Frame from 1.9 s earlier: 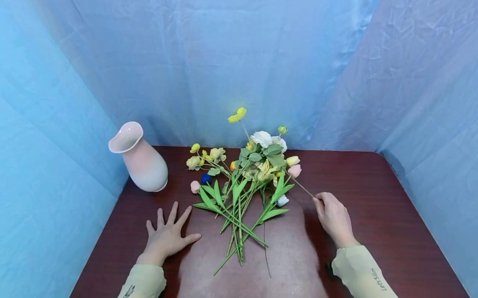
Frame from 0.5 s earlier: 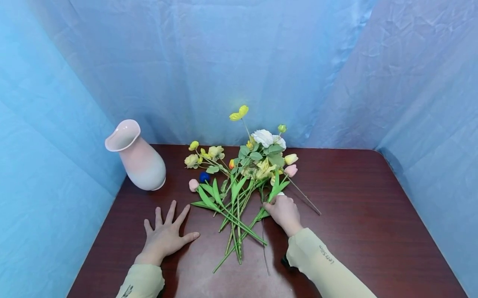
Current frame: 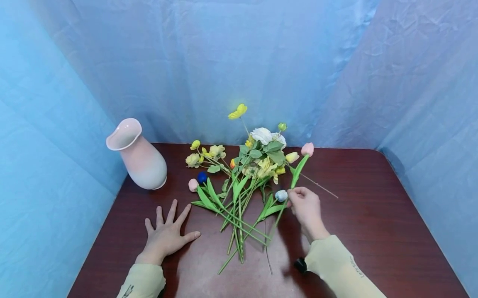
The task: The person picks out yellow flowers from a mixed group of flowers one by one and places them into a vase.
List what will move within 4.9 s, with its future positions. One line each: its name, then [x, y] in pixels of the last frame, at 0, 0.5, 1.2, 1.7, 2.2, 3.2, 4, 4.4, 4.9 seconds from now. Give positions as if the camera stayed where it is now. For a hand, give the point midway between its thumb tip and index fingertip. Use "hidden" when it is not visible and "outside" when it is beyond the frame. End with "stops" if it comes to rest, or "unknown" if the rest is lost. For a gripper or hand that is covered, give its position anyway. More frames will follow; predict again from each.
pink tulip: [292, 188] [332, 177] [346, 196] stops
right hand: [288, 192] [329, 182] [348, 201] [331, 185] [285, 183] [234, 191] [237, 187] [246, 190] [239, 191]

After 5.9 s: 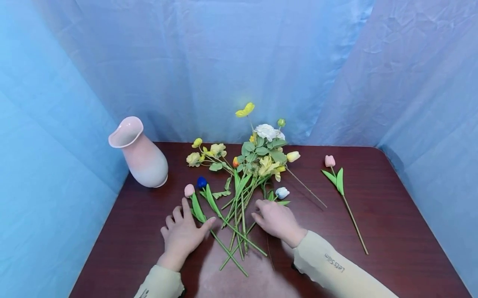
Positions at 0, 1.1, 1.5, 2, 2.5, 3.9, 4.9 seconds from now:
pink tulip: [206, 224] [208, 229] [204, 225] [170, 217] [157, 212] stops
dark blue tulip: [221, 216] [209, 223] [207, 221] [207, 221] [207, 221] [178, 212] [179, 208]
left hand: [201, 208] [209, 210] [203, 221] [172, 220] [204, 212] [172, 215] [240, 192]
right hand: [258, 213] [292, 211] [294, 213] [295, 216] [295, 218] unknown

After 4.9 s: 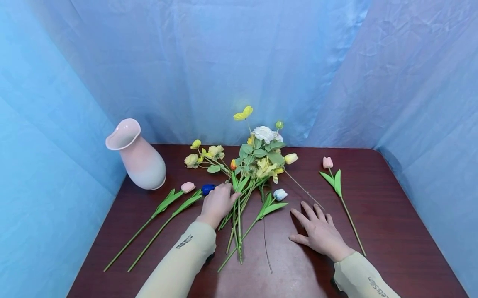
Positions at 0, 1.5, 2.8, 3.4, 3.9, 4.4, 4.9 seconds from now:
white flower spray with green bud: [254, 160] [194, 144] [171, 186] stops
yellow sunflower: [282, 168] [282, 168] [282, 168] [282, 167] [295, 154] [291, 158] [261, 176]
left hand: [237, 194] [189, 186] [158, 228] [161, 214] [201, 222] [206, 230] [204, 231]

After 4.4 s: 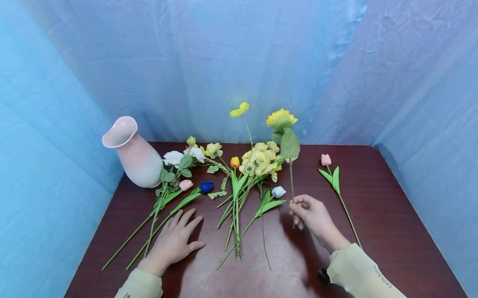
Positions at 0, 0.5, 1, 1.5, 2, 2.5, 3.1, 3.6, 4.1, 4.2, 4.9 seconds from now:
yellow sunflower: [290, 156] [260, 174] [252, 176] stops
pale blue tulip: [255, 216] [255, 216] [255, 216] [256, 216] [269, 216] [275, 212] [320, 203] [334, 200] stops
right hand: [291, 205] [254, 218] [242, 219] [252, 222] [266, 219] [277, 216] [320, 205] [335, 200] [295, 199] [289, 205] [282, 215]

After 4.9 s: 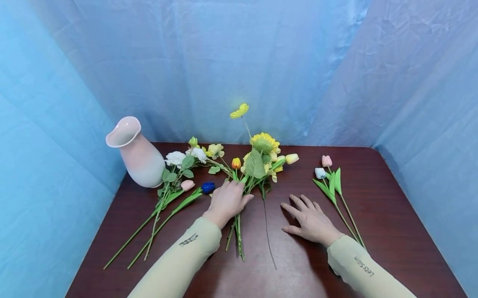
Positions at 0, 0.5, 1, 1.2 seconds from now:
yellow sunflower: [252, 176] [253, 175] [284, 164] [280, 150]
left hand: [248, 195] [252, 189] [268, 174] [252, 156]

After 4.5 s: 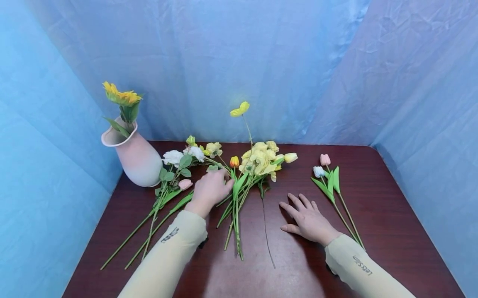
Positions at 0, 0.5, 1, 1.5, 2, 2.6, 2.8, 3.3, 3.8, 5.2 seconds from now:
orange-yellow tulip: [235, 199] [234, 198] [227, 188] [216, 176] [221, 155] [180, 114] [156, 104] [117, 116] [110, 130] [118, 140]
left hand: [232, 180] [236, 201] [231, 190] [217, 179] [214, 154] [178, 112] [159, 103] [121, 114] [109, 131] [236, 196]

